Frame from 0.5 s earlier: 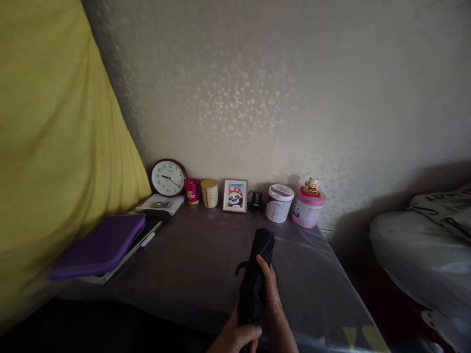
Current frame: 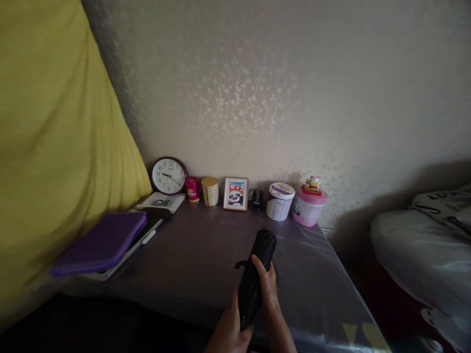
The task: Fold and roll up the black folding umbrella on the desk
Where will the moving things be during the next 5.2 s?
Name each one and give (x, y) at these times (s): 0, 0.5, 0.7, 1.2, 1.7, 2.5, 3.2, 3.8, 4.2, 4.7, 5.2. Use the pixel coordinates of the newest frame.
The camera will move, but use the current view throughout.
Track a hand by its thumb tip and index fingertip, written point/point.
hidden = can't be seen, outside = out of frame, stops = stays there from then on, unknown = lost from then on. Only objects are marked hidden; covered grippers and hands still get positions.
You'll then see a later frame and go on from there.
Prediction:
left hand: (253, 327)/(242, 285) (247, 326)/(237, 284) (251, 325)/(243, 281) (239, 310)/(231, 273) (236, 308)/(232, 271) (234, 308)/(239, 276) (230, 309)/(239, 277) (236, 313)/(232, 275) (233, 315)/(230, 277) stops
right hand: (255, 257)/(257, 254) (253, 258)/(257, 255) (254, 258)/(256, 256) (252, 259)/(263, 248) (253, 259)/(252, 262) (260, 276)/(255, 276) (250, 264)/(245, 265) (267, 258)/(261, 261) (244, 265)/(244, 263) stops

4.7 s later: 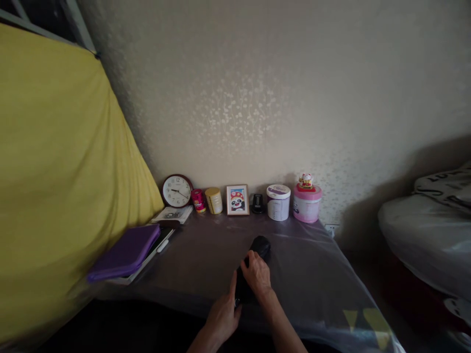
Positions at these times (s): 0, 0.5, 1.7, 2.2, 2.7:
black folding umbrella: (251, 271) (249, 268) (240, 263) (238, 262) (249, 259)
left hand: (237, 305)/(233, 273) (239, 308)/(232, 274) (221, 281)/(216, 264) (219, 286)/(218, 260) (226, 282)/(226, 263)
right hand: (246, 259)/(246, 259) (247, 259)/(245, 259) (283, 274)/(278, 273) stops

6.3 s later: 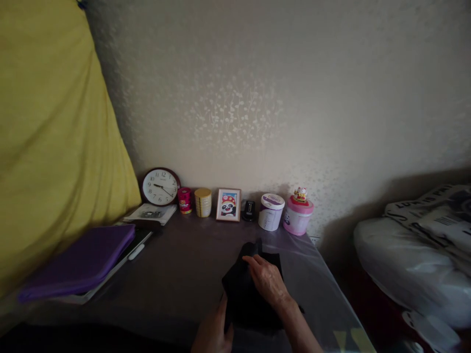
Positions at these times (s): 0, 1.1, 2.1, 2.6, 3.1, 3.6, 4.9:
left hand: (227, 326)/(227, 289) (225, 334)/(242, 294) (232, 334)/(231, 290) (233, 326)/(227, 291) (234, 320)/(225, 292) (234, 321)/(226, 291) (237, 317)/(236, 308)
right hand: (252, 266)/(243, 260) (238, 259)/(235, 261) (242, 256)/(242, 261) (275, 249)/(274, 246) (278, 292)/(281, 287) (250, 271)/(252, 262) (229, 288)/(222, 289)

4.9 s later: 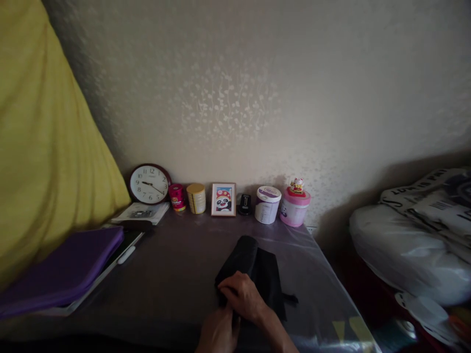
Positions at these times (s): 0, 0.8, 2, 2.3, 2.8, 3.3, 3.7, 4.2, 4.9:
left hand: (235, 315)/(234, 304) (233, 315)/(225, 288) (232, 310)/(223, 287) (232, 310)/(223, 287) (233, 310)/(222, 287) (233, 310)/(223, 287) (233, 311)/(223, 288) (232, 322)/(226, 287) (229, 318)/(225, 284)
right hand: (225, 287)/(218, 289) (239, 245)/(238, 238) (266, 264)/(262, 257) (261, 294)/(258, 302) (276, 277)/(276, 276) (250, 258)/(255, 247) (232, 259)/(239, 246) (227, 264)/(232, 252) (233, 277)/(225, 276)

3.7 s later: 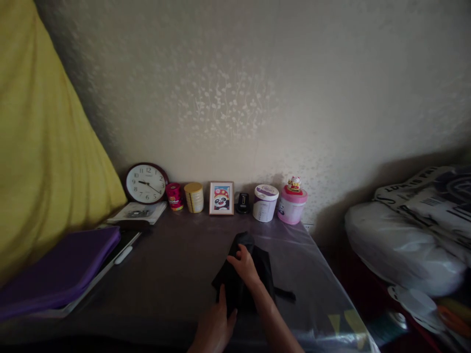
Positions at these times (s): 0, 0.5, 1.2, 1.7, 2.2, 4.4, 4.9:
left hand: (232, 308)/(222, 286) (231, 319)/(225, 284) (228, 315)/(224, 281) (229, 314)/(220, 283) (229, 311)/(221, 285) unknown
right hand: (230, 257)/(238, 244) (226, 262)/(230, 250) (232, 275)/(223, 274) (238, 242)/(234, 236) (253, 265)/(246, 263) (266, 258)/(264, 259) (246, 242)/(247, 239)

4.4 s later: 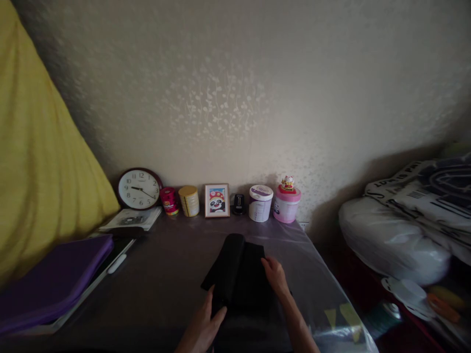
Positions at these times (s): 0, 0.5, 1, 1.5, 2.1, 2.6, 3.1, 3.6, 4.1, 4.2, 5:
right hand: (263, 258)/(261, 259) (242, 242)/(243, 240) (227, 247)/(229, 244) (226, 248)/(229, 243) (233, 254)/(229, 247) (224, 257)/(220, 256) (249, 274)/(245, 273) (266, 266)/(264, 264) (257, 257)/(255, 259) (255, 253)/(252, 255) (225, 247)/(229, 242)

